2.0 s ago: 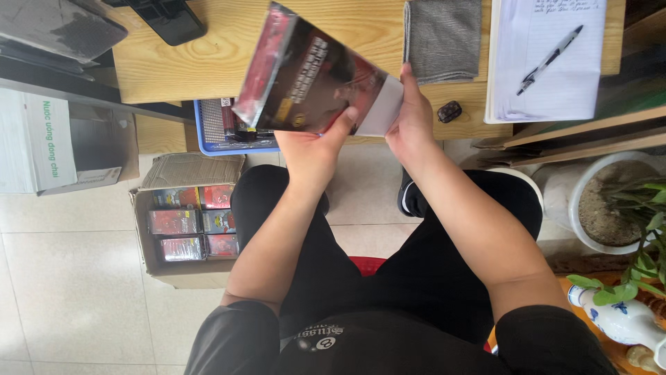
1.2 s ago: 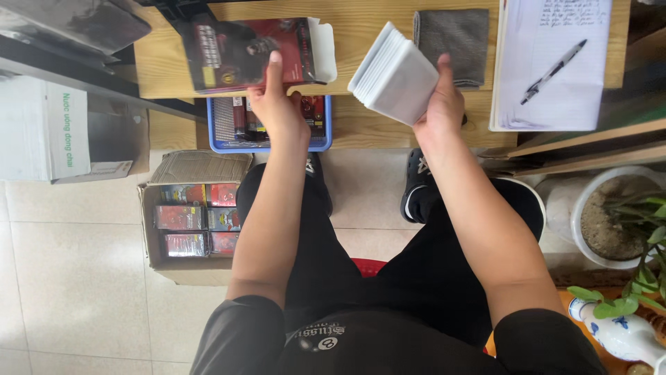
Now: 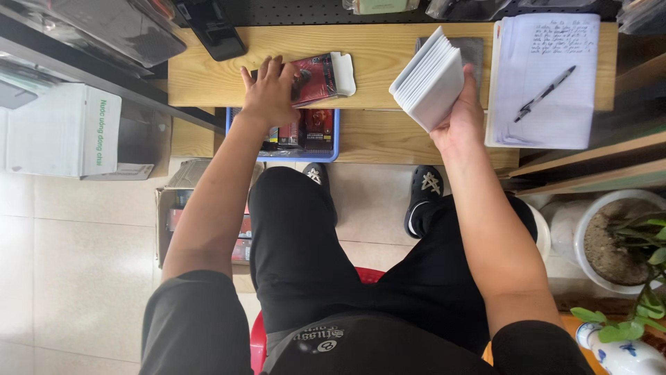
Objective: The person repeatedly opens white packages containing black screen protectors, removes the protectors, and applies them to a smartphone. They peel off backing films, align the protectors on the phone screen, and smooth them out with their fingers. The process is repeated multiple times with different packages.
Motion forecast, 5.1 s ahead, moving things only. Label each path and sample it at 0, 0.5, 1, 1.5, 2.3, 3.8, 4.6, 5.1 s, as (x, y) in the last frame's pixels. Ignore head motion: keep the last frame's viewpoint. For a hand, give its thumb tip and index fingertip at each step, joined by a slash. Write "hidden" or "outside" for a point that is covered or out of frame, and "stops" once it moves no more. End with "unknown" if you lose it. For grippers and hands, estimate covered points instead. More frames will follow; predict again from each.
red and black gorilla-print box: (302, 80) (300, 66) (289, 65) stops
stack of white sleeves: (428, 80) (420, 86) (410, 96) (392, 130) (373, 65) (378, 64) (378, 75) (374, 77)
left hand: (294, 122)/(296, 79) (321, 94)/(280, 71) (329, 72)/(286, 52) (406, 135)/(419, 145) (369, 89)/(367, 58) (375, 86)/(370, 64) (361, 94)/(364, 91) (350, 84)/(343, 59)
right hand: (470, 68)/(451, 78) (459, 70)/(443, 86) (449, 69)/(440, 90) (398, 81)/(411, 92) (395, 85)/(400, 69) (411, 89)/(423, 61) (394, 88)/(390, 90) (391, 90)/(398, 81)

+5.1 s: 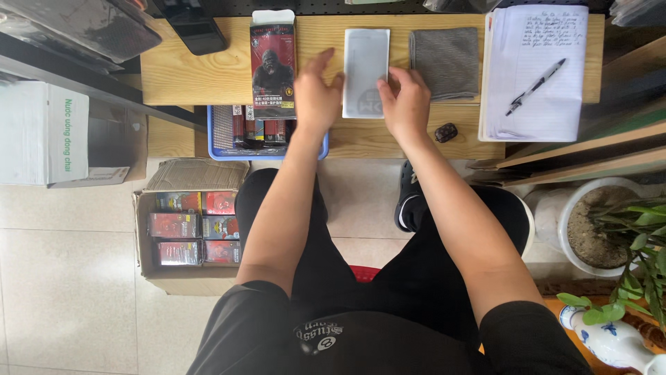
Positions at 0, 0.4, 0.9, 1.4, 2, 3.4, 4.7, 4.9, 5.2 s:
red and black gorilla-print box: (274, 67) (280, 64) (292, 63) (293, 70) stops
single white sleeve: hidden hidden hidden hidden (380, 69) (360, 140) (397, 168) (401, 170) (404, 174)
black screen protector with eagle print: hidden hidden hidden hidden hidden (359, 82) (420, 120) (424, 124) (428, 125)
left hand: (340, 80)/(332, 53) (301, 97)/(282, 65) (317, 98)/(293, 65) (367, 104)/(345, 78) (367, 111)/(347, 83) (315, 113)/(399, 125) (384, 145)/(430, 150) (389, 148)/(434, 154) (392, 151)/(439, 160)
right hand: (382, 86)/(389, 76) (383, 93)/(389, 83) (375, 97)/(386, 85) (368, 105)/(387, 86) (391, 96)/(398, 94) (355, 177)/(355, 183) (436, 115)/(430, 119) (435, 119)/(434, 124) (440, 116)/(441, 119)

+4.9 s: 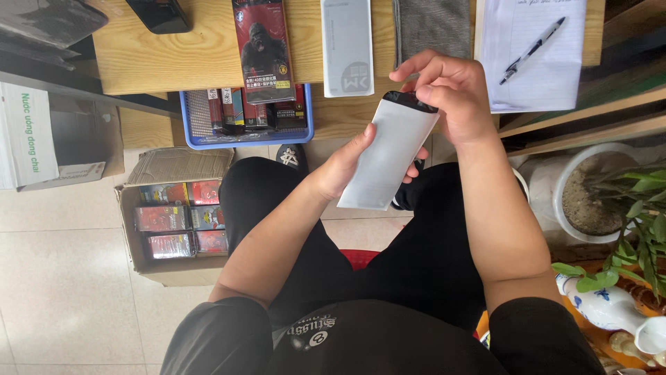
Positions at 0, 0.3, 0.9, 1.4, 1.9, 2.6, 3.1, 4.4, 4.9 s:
single white sleeve: (387, 154) (390, 159) (398, 171) (401, 179) (390, 174) (398, 187) (408, 198) (329, 152) (314, 140)
black screen protector with eagle print: (410, 102) (414, 103) (427, 108) (435, 112) (411, 106) (441, 77) (487, 49) (362, 145) (345, 133)
left hand: (371, 132)/(422, 134) (374, 135)/(427, 141) (385, 147)/(435, 158) (391, 151)/(440, 164) (360, 144)/(432, 154) (373, 156)/(443, 172) (392, 168)/(455, 188) (324, 107)/(396, 117) (306, 97)/(372, 95)
right hand: (421, 96)/(420, 101) (426, 92)/(428, 95) (451, 78)/(453, 83) (466, 65)/(468, 70) (472, 89)/(394, 41) (499, 67)/(426, 25) (560, 29)/outside (395, 94)/(355, 79) (380, 137)/(371, 69)

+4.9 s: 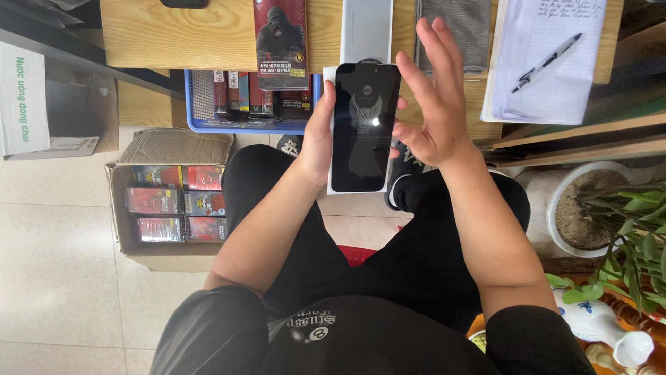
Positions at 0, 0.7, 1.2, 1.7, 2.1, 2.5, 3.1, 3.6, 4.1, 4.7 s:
single white sleeve: (331, 131) (329, 130) (310, 118) (291, 108) (303, 113) (331, 131) (306, 114) (291, 106) (292, 106) (314, 118)
black screen protector with eagle print: (363, 127) (361, 125) (341, 113) (318, 97) (334, 108) (362, 127) (336, 109) (322, 97) (322, 99) (346, 118)
left hand: (328, 86)/(393, 91) (328, 83)/(381, 89) (303, 72)/(362, 61) (272, 57)/(342, 58) (298, 65)/(358, 73) (340, 84)/(392, 97) (300, 68)/(359, 74) (278, 58)/(342, 60) (281, 57)/(346, 61) (318, 70)/(376, 92)
right hand: (402, 133)/(401, 63) (385, 153)/(367, 85) (354, 185)/(329, 129) (340, 207)/(310, 159) (354, 186)/(337, 127) (383, 137)/(379, 67) (339, 192)/(313, 142) (330, 213)/(300, 168) (360, 181)/(339, 122) (381, 137)/(369, 75)

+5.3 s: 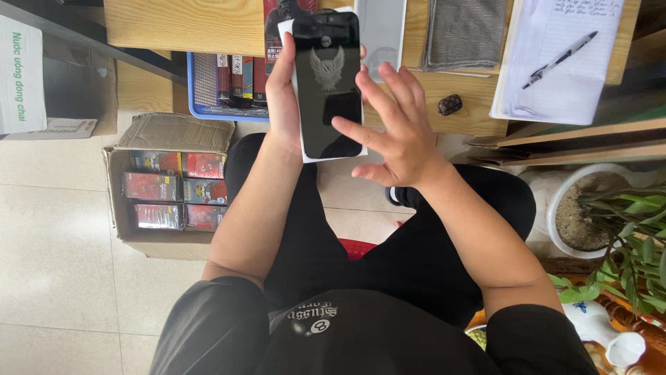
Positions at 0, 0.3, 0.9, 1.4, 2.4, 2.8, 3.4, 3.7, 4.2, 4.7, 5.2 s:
single white sleeve: (299, 94) (289, 90) (328, 109) (363, 76) (309, 96) (329, 109) (355, 75) (357, 69) (335, 114) (391, 153) (388, 143)
black screen protector with eagle print: (328, 84) (318, 78) (359, 109) (374, 130) (340, 93) (360, 109) (372, 124) (374, 124) (370, 120) (375, 143) (367, 143)
left hand: (288, 39)/(351, 46) (277, 35)/(339, 33) (331, 58)/(393, 71) (364, 88)/(381, 78) (301, 44)/(366, 54) (335, 57)/(385, 64) (355, 73)/(393, 68) (359, 76)/(402, 87) (343, 68)/(397, 90) (370, 89)/(412, 122) (371, 89)/(401, 108)
right hand: (359, 183)/(332, 126) (350, 198)/(321, 148) (353, 186)/(324, 134) (389, 154)/(364, 85) (336, 202)/(307, 157) (356, 172)/(331, 117) (387, 140)/(368, 79) (398, 132)/(382, 67) (414, 121)/(410, 48) (425, 159)/(415, 81) (404, 196)/(385, 127)

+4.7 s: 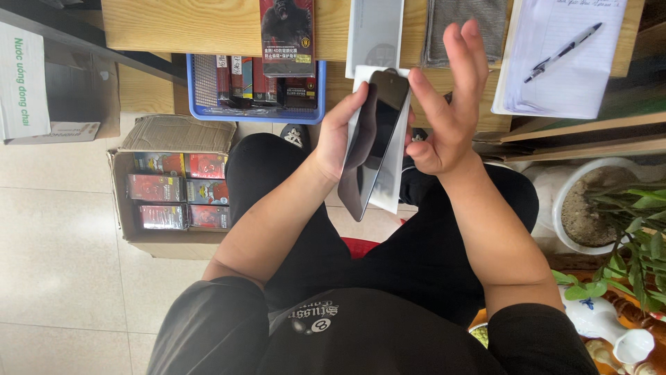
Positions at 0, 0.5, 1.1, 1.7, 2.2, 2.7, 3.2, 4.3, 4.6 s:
single white sleeve: (389, 151) (386, 141) (362, 117) (351, 100) (353, 85) (311, 99) (313, 112) (332, 114) (330, 113)
black screen protector with eagle print: (373, 142) (365, 142) (340, 116) (328, 109) (320, 79) (332, 83) (324, 80) (308, 75) (305, 73)
left hand: (366, 87)/(410, 120) (367, 87)/(399, 106) (341, 69)/(386, 98) (320, 59)/(369, 59) (274, 34)/(293, 14) (280, 45)/(304, 14) (270, 44)/(299, 14) (253, 43)/(287, 14) (247, 42)/(282, 13)
right hand: (422, 158)/(411, 79) (401, 195)/(381, 125) (363, 245)/(332, 193) (361, 255)/(328, 201) (340, 219)/(316, 168) (348, 206)/(331, 152) (354, 206)/(339, 149) (365, 189)/(351, 130) (373, 179)/(360, 116)

